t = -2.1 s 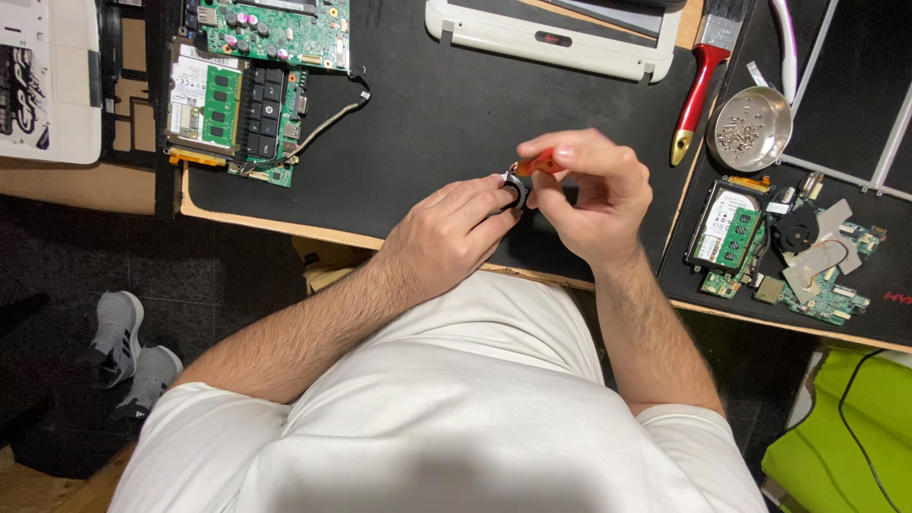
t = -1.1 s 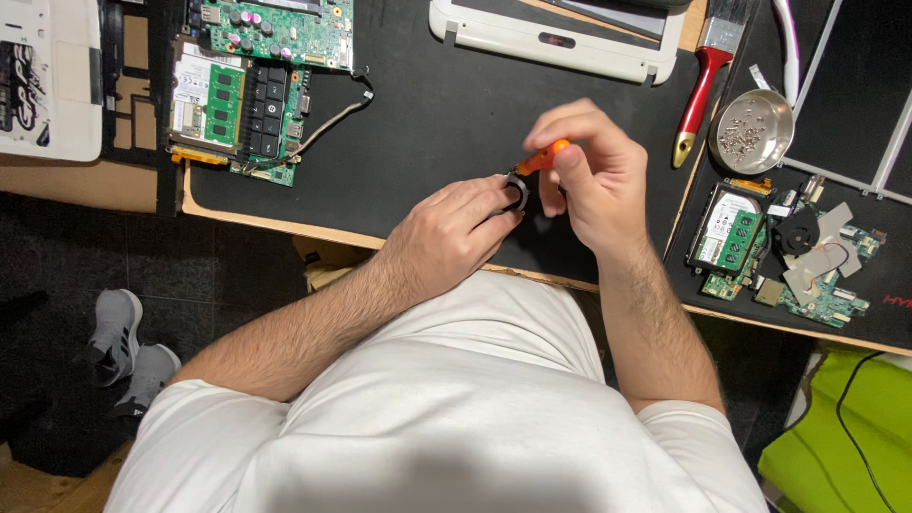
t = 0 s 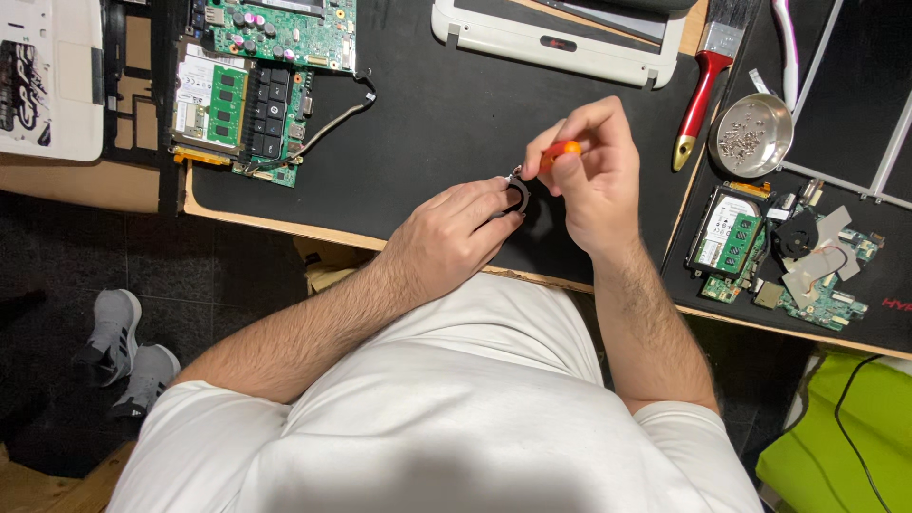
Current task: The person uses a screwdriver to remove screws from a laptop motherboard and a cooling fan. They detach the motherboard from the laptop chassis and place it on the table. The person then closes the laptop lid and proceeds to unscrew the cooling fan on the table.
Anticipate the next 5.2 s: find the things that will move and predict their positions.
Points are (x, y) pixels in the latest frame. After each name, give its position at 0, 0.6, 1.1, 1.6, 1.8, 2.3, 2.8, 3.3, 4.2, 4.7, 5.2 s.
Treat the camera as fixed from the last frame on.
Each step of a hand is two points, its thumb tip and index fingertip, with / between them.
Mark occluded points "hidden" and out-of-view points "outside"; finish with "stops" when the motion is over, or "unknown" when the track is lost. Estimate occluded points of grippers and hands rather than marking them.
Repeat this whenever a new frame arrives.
orange-handled screwdriver: (553, 155) (557, 152) (558, 151) (553, 159) (553, 169) (547, 171) (556, 165) (588, 154) (636, 132) (656, 129) (634, 163)
left hand: (512, 226)/(516, 215) (510, 226)/(516, 216) (510, 226)/(518, 214) (510, 226)/(517, 215) (510, 226)/(517, 215) (511, 225)/(514, 216) (510, 227)/(515, 215) (508, 227)/(515, 214) (507, 227)/(516, 215) (509, 225)/(514, 214) (506, 223)/(504, 201)
right hand: (570, 147)/(557, 127) (611, 129)/(551, 133) (609, 134)/(553, 133) (599, 154)/(544, 144) (547, 181)/(546, 141) (536, 182)/(542, 130) (551, 173)/(552, 139) (627, 162)/(603, 123) (598, 135)/(613, 130) (626, 125)/(628, 127) (598, 157)/(590, 184)

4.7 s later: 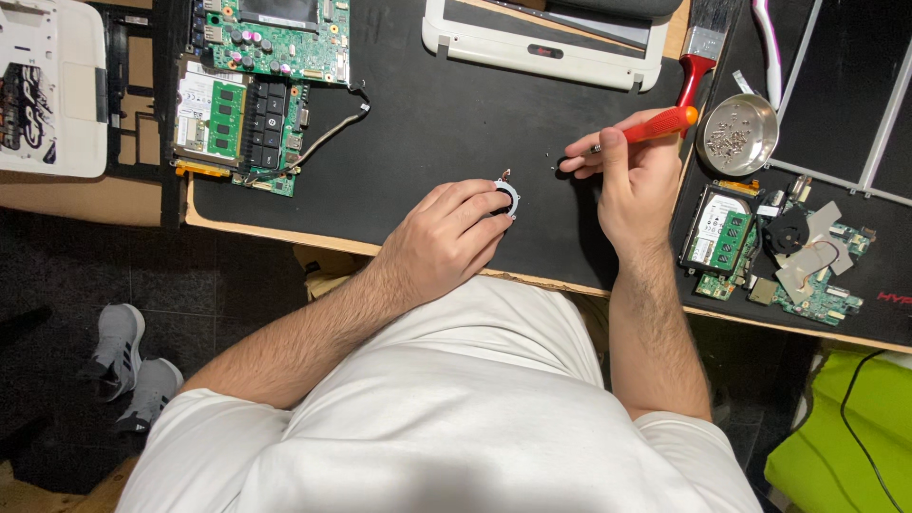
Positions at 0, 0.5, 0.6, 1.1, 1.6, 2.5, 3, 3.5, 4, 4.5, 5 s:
orange-handled screwdriver: (641, 133) (621, 166) (612, 170) (563, 214) (573, 228) (551, 236) (565, 223) (562, 228) (560, 230) (609, 207) (611, 211)
small black cooling fan with metal cover: (502, 201) (499, 203) (498, 203) (505, 202) (511, 208) (500, 211) (504, 210) (506, 209) (507, 207) (531, 197) (528, 207)
left hand: (503, 229)/(507, 218) (499, 227)/(496, 206) (497, 225)/(496, 204) (501, 221)/(499, 206) (494, 228)/(500, 212) (486, 233)/(488, 227) (481, 247)/(490, 239) (490, 251)/(507, 217) (481, 255)/(511, 223) (472, 258)/(496, 267) (489, 256)/(501, 242)
right hand: (612, 129)/(615, 132) (586, 161)/(580, 187) (573, 169)/(574, 203) (495, 220)/(549, 224) (500, 217)/(555, 227) (497, 220)/(541, 234) (503, 216)/(548, 227) (503, 218)/(549, 228) (504, 214)/(551, 230) (537, 196)/(579, 215) (538, 202)/(580, 220)

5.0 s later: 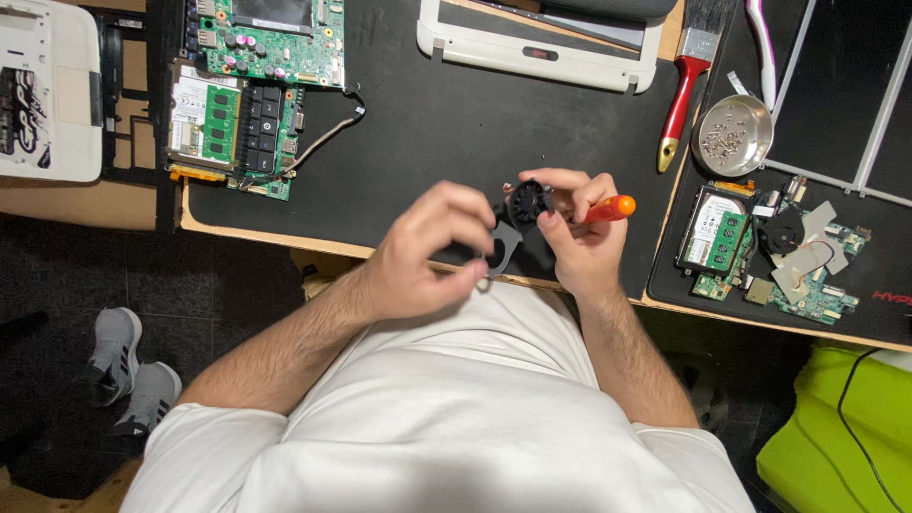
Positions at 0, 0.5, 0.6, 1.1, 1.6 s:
orange-handled screwdriver: (607, 211) (585, 233) (584, 228) (584, 139) (582, 149)
small black cooling fan with metal cover: (524, 208) (505, 231) (502, 231) (487, 221) (489, 220)
left hand: (486, 257)/(497, 243) (497, 229)/(510, 194) (495, 233)/(504, 206) (477, 222)/(484, 190) (478, 220)/(482, 201)
right hand: (534, 203)/(576, 220) (513, 231)/(560, 237) (516, 231)/(559, 236) (578, 157)/(598, 130) (650, 145)/(670, 150)

